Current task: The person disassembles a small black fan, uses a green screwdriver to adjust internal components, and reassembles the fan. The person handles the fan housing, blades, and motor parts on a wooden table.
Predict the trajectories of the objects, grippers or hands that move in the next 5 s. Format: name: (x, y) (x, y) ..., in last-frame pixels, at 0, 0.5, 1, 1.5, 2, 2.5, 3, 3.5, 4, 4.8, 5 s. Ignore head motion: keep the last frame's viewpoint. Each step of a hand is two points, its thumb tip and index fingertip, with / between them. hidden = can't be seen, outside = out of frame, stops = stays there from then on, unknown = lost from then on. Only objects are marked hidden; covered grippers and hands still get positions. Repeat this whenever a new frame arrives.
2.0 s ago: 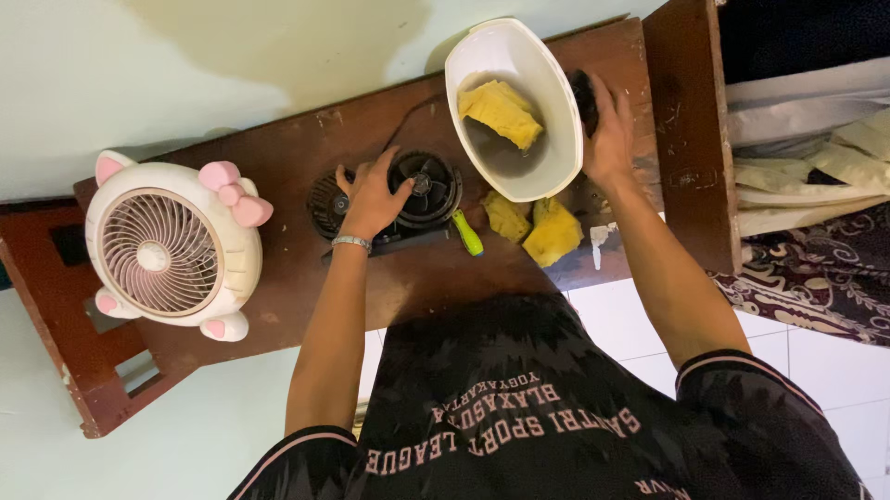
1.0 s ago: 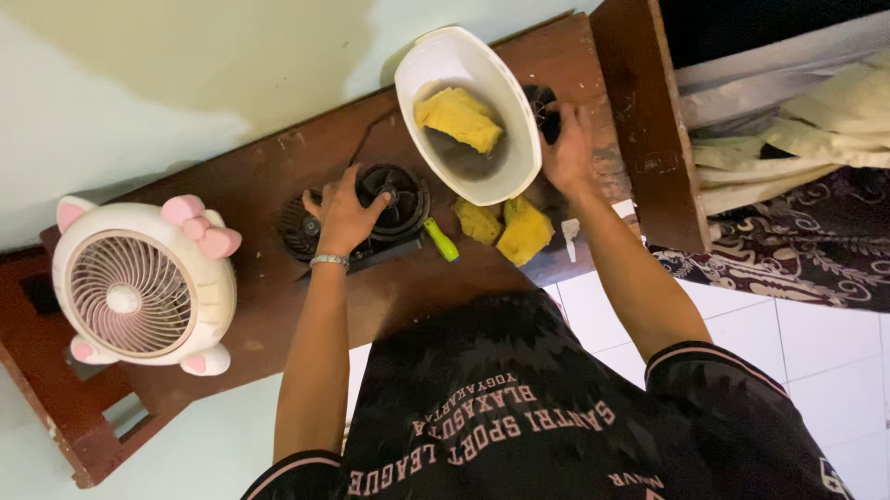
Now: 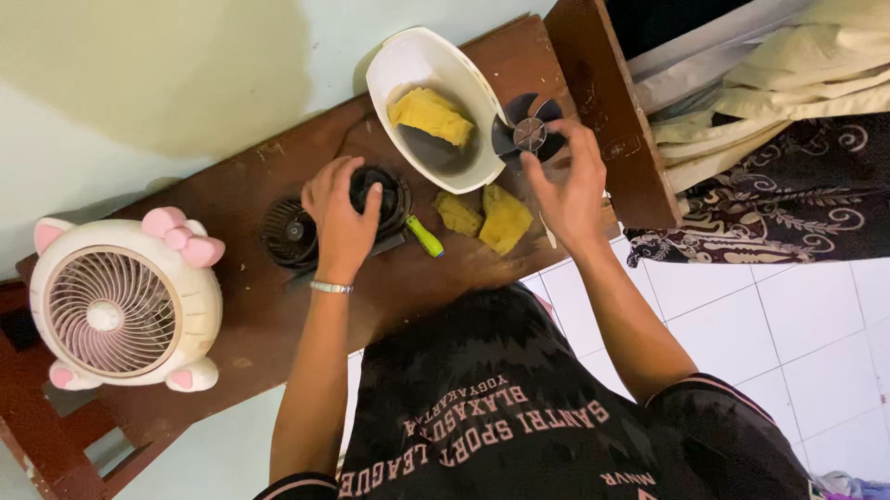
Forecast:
black fan blade: (528, 132) (431, 197) (346, 231) (301, 249) (274, 256) (257, 256) (249, 253) (286, 215) (310, 214) (305, 215) (299, 218)
black twin-head fan: (337, 222) (300, 226) (300, 226) (300, 226) (300, 226) (300, 226) (300, 226) (300, 226) (340, 212) (355, 201) (353, 202)
left hand: (377, 186)/(359, 158) (397, 227)/(385, 187) (320, 256)/(323, 202) (279, 268)/(287, 214) (249, 279)/(259, 228) (233, 282)/(241, 231) (245, 288)/(226, 232) (241, 245)/(242, 219) (315, 249)/(283, 225) (339, 242)/(285, 207) (339, 243)/(284, 208)
right hand: (527, 156)/(551, 124) (438, 227)/(456, 189) (357, 262)/(368, 226) (309, 282)/(317, 245) (290, 287)/(296, 247) (274, 281)/(283, 235) (274, 274)/(262, 233) (299, 223)/(287, 186) (321, 210)/(313, 195) (317, 215)/(304, 196) (314, 226)/(301, 202)

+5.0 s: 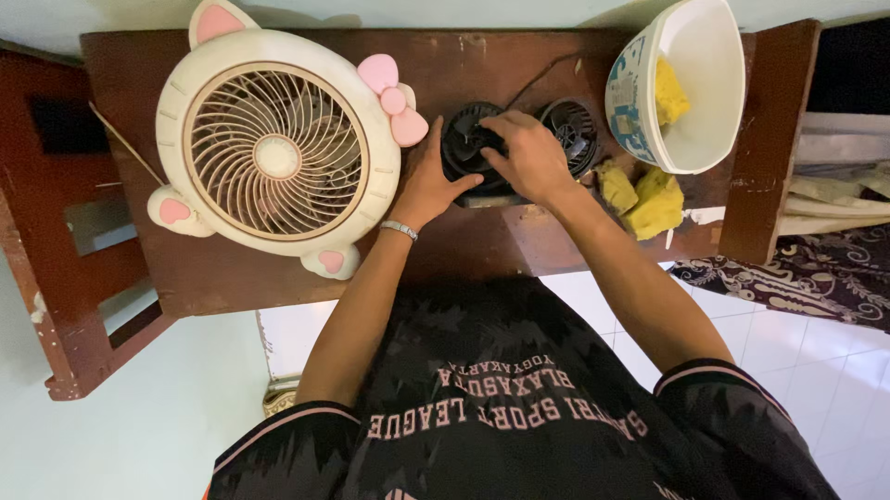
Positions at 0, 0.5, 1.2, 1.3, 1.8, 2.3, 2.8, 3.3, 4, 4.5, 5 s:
left hand: (481, 182)/(437, 117) (481, 183)/(440, 115) (478, 183)/(440, 118) (478, 179)/(440, 116) (464, 138)/(453, 130) (462, 136)/(451, 130) (460, 139)/(450, 135) (460, 141)/(448, 135) (462, 145)/(450, 139) (463, 152)/(446, 140) (460, 152)/(449, 144)
right hand: (487, 155)/(485, 123) (483, 159)/(483, 126) (483, 156)/(484, 126) (482, 157)/(483, 127) (478, 157)/(482, 129) (476, 157)/(480, 129) (474, 158)/(480, 131) (477, 161)/(482, 131) (567, 162)/(586, 139) (558, 154)/(579, 143) (555, 158)/(577, 146)

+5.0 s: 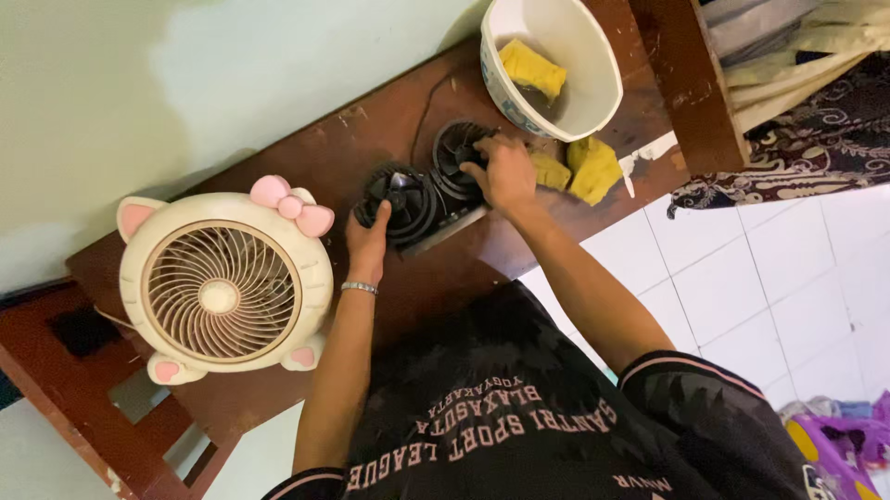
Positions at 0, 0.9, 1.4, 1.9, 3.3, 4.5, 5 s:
black twin-head fan: (432, 187) (427, 192) (427, 177) (422, 166) (420, 171) (419, 176) (425, 171)
left hand: (386, 203)/(378, 199) (387, 218)/(385, 214) (382, 213)/(367, 192) (376, 208)/(349, 184) (401, 201)/(385, 154) (404, 206)/(377, 163) (427, 257)/(391, 240)
right hand: (465, 168)/(478, 148) (487, 167)/(495, 138) (494, 142)/(497, 116) (490, 133)/(490, 108) (463, 172)/(436, 133) (469, 182)/(456, 128) (520, 211)/(533, 176)

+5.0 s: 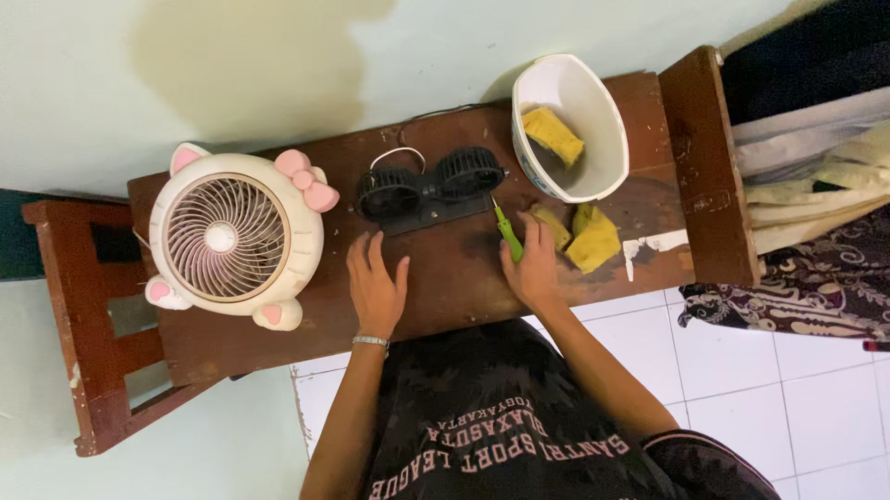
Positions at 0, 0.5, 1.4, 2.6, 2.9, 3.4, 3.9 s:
black twin-head fan: (431, 190) (431, 190) (425, 144) (419, 128) stops
green screwdriver: (506, 229) (506, 229) (506, 229) (506, 229) (506, 229) (479, 212) (458, 234)
left hand: (406, 257)/(378, 231) (409, 251)/(382, 227) (375, 170)/(348, 147) (381, 193)/(347, 178) (389, 225)/(367, 203) (368, 265)/(368, 249) (355, 276)/(357, 259)
right hand: (506, 242)/(522, 211) (508, 243)/(523, 215) (483, 168)/(511, 126) (486, 180)/(510, 143) (499, 212)/(516, 181) (497, 232)/(515, 217) (481, 250)/(499, 245)

